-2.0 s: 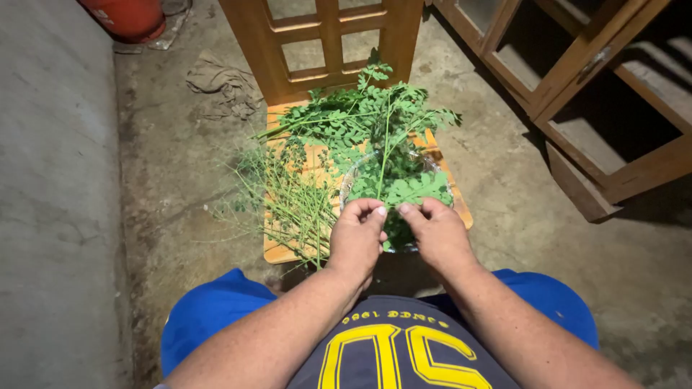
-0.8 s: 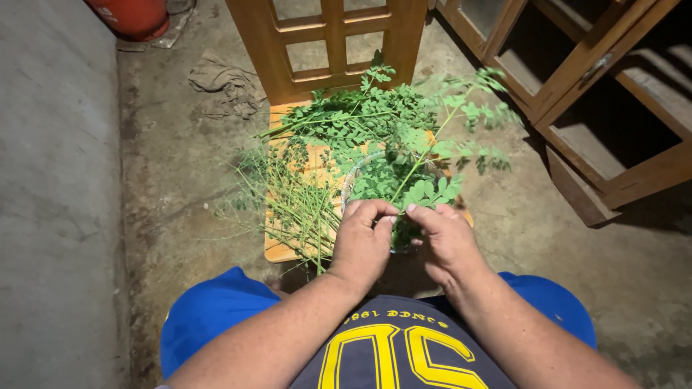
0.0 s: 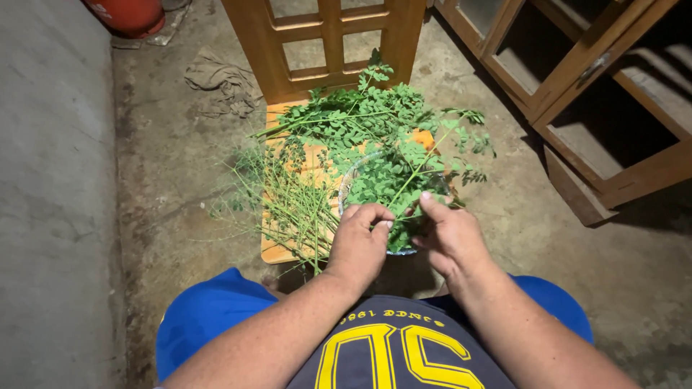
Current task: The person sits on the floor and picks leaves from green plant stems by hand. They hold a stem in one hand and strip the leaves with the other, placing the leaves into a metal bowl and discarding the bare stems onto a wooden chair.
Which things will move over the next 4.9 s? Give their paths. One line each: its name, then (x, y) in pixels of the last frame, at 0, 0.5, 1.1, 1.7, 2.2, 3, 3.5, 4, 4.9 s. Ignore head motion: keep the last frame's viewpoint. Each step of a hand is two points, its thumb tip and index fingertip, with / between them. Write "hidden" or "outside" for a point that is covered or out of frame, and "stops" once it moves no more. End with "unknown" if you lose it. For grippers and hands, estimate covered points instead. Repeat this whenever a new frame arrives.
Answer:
large leafy green stem: (424, 160) (426, 166) (426, 165) (382, 149) (391, 148) (409, 154) (404, 149) (409, 156) (392, 147)
left hand: (388, 224)/(389, 220) (388, 224)/(391, 220) (390, 224)/(391, 218) (376, 213)/(373, 208) (377, 214)/(376, 210) (384, 218)/(383, 212) (380, 217)/(379, 211) (379, 218)/(378, 212) (370, 216)/(369, 211)
right hand: (426, 196)/(421, 203) (417, 199)/(414, 204) (404, 207)/(403, 205) (424, 200)/(412, 201) (416, 198)/(414, 205) (415, 199)/(420, 203) (426, 197)/(424, 196) (439, 191)/(434, 192) (444, 184)/(430, 187)

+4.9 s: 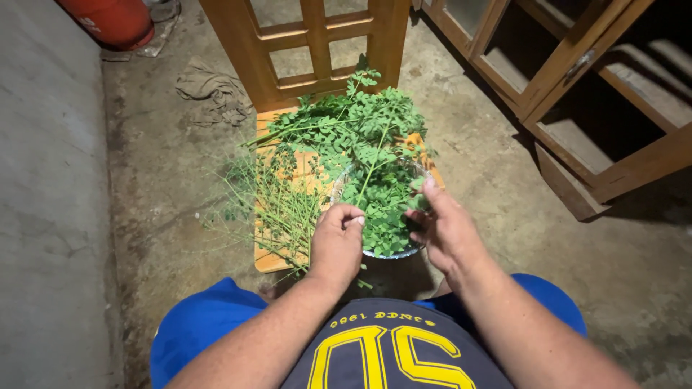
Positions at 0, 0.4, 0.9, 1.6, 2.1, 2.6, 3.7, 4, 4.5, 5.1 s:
large leafy green stem: (378, 151) (378, 152) (370, 146) (384, 147) (371, 139) (375, 142) (360, 134) (356, 125) (396, 135) (336, 125)
small leafy green sprig: hidden hidden hidden hidden hidden hidden hidden hidden (443, 139) (448, 176)
left hand: (360, 220)/(359, 216) (357, 220)/(355, 216) (354, 216)/(353, 211) (361, 218)/(360, 214) (354, 216)/(353, 212) (355, 218)/(354, 213) (356, 210)/(351, 200) (346, 207)/(350, 204) (374, 229)/(380, 225) (321, 196)/(323, 193)
right hand: (431, 186)/(418, 189) (403, 202)/(399, 207) (398, 213)/(399, 195) (407, 195)/(405, 196) (417, 198)/(415, 195) (419, 194)/(417, 193) (422, 191)/(420, 181) (398, 213)/(396, 191) (407, 176)/(411, 168) (404, 211)/(403, 202)

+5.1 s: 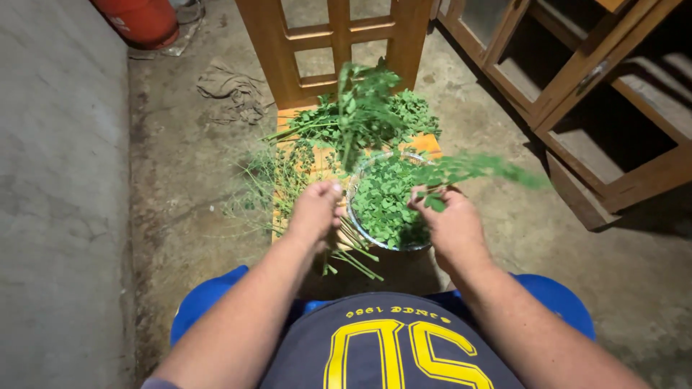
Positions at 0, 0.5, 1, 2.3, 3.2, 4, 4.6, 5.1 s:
large leafy green stem: (359, 119) (344, 115) stops
small leafy green sprig: (465, 173) (436, 186) (457, 191) (407, 176) (400, 186) (409, 187) (407, 185) (399, 179)
left hand: (339, 188)/(341, 185) (352, 188)/(332, 170) (404, 212)/(405, 219) (384, 211)/(388, 215) (384, 212)/(387, 214) (387, 214)/(390, 217) (385, 213)/(389, 214) (380, 208)/(381, 210)
right hand: (420, 206)/(419, 198) (403, 218)/(400, 211) (414, 220)/(413, 214) (402, 206)/(401, 207) (427, 191)/(413, 200) (419, 195)/(417, 199) (407, 202)/(405, 204) (410, 210)/(412, 198)

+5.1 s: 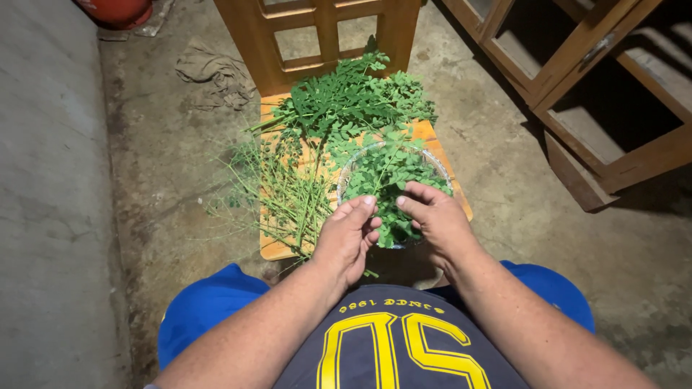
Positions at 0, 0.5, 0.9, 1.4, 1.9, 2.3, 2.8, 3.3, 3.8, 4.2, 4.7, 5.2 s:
small leafy green sprig: (389, 169) (395, 175) (381, 172) (378, 172) (384, 165) (387, 165) (388, 163) (392, 164) (384, 164) (386, 164) (386, 161) (381, 155)
left hand: (370, 200)/(371, 202) (387, 215)/(391, 214) (388, 215)/(390, 211) (381, 213)/(379, 217) (380, 204)/(382, 205) (380, 208)/(384, 208) (382, 209)/(388, 210) (385, 207)/(388, 207) (379, 205)/(383, 203) (380, 207)/(387, 207) (379, 206)/(384, 204) (385, 206)/(385, 202)
right hand: (401, 201)/(404, 188) (402, 190)/(405, 196) (401, 195)/(404, 202) (412, 188)/(408, 187) (424, 177)/(401, 186) (427, 171)/(405, 184) (427, 170)/(407, 180) (418, 177)/(417, 186) (417, 174)/(414, 168) (405, 177)/(396, 188) (417, 168)/(414, 175) (389, 196)/(386, 192)

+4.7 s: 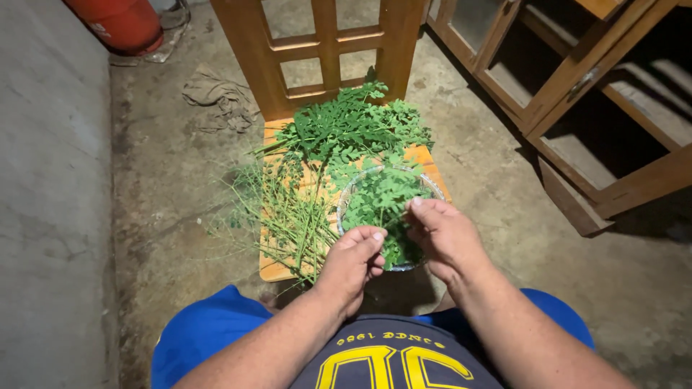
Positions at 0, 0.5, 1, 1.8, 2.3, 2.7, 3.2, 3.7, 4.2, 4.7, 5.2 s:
left hand: (379, 238)/(384, 236) (384, 239)/(385, 234) (378, 225)/(372, 220) (381, 230)/(386, 234) (378, 230)/(383, 235) (374, 231)/(380, 235) (376, 235)/(382, 238) (381, 236)/(386, 243) (381, 232)/(385, 240) (386, 235)/(390, 241) (376, 233)/(385, 236)
right hand: (416, 201)/(413, 208) (389, 228)/(386, 224) (389, 236)/(395, 233) (401, 218)/(399, 223) (405, 218)/(401, 223) (419, 205)/(402, 219) (416, 210)/(413, 214) (407, 211)/(408, 222) (408, 214)/(400, 213) (395, 227)/(398, 229) (406, 223)/(400, 222)

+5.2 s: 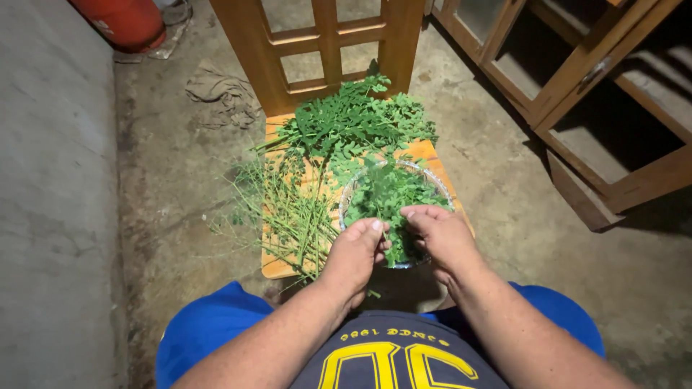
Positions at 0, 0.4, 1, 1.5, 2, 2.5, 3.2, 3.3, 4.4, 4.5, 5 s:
small leafy green sprig: (384, 191) (378, 189) (381, 190) (387, 191) (371, 185) (363, 189) (387, 194) stops
right hand: (409, 214)/(403, 214) (409, 214)/(402, 209) (411, 208)/(402, 204) (417, 208)/(413, 209) (394, 238)/(396, 245) (385, 253)/(386, 258) (409, 213)/(404, 216) (409, 216)/(404, 216) (410, 205)/(407, 211) (411, 204)/(407, 212) (419, 204)/(407, 211)

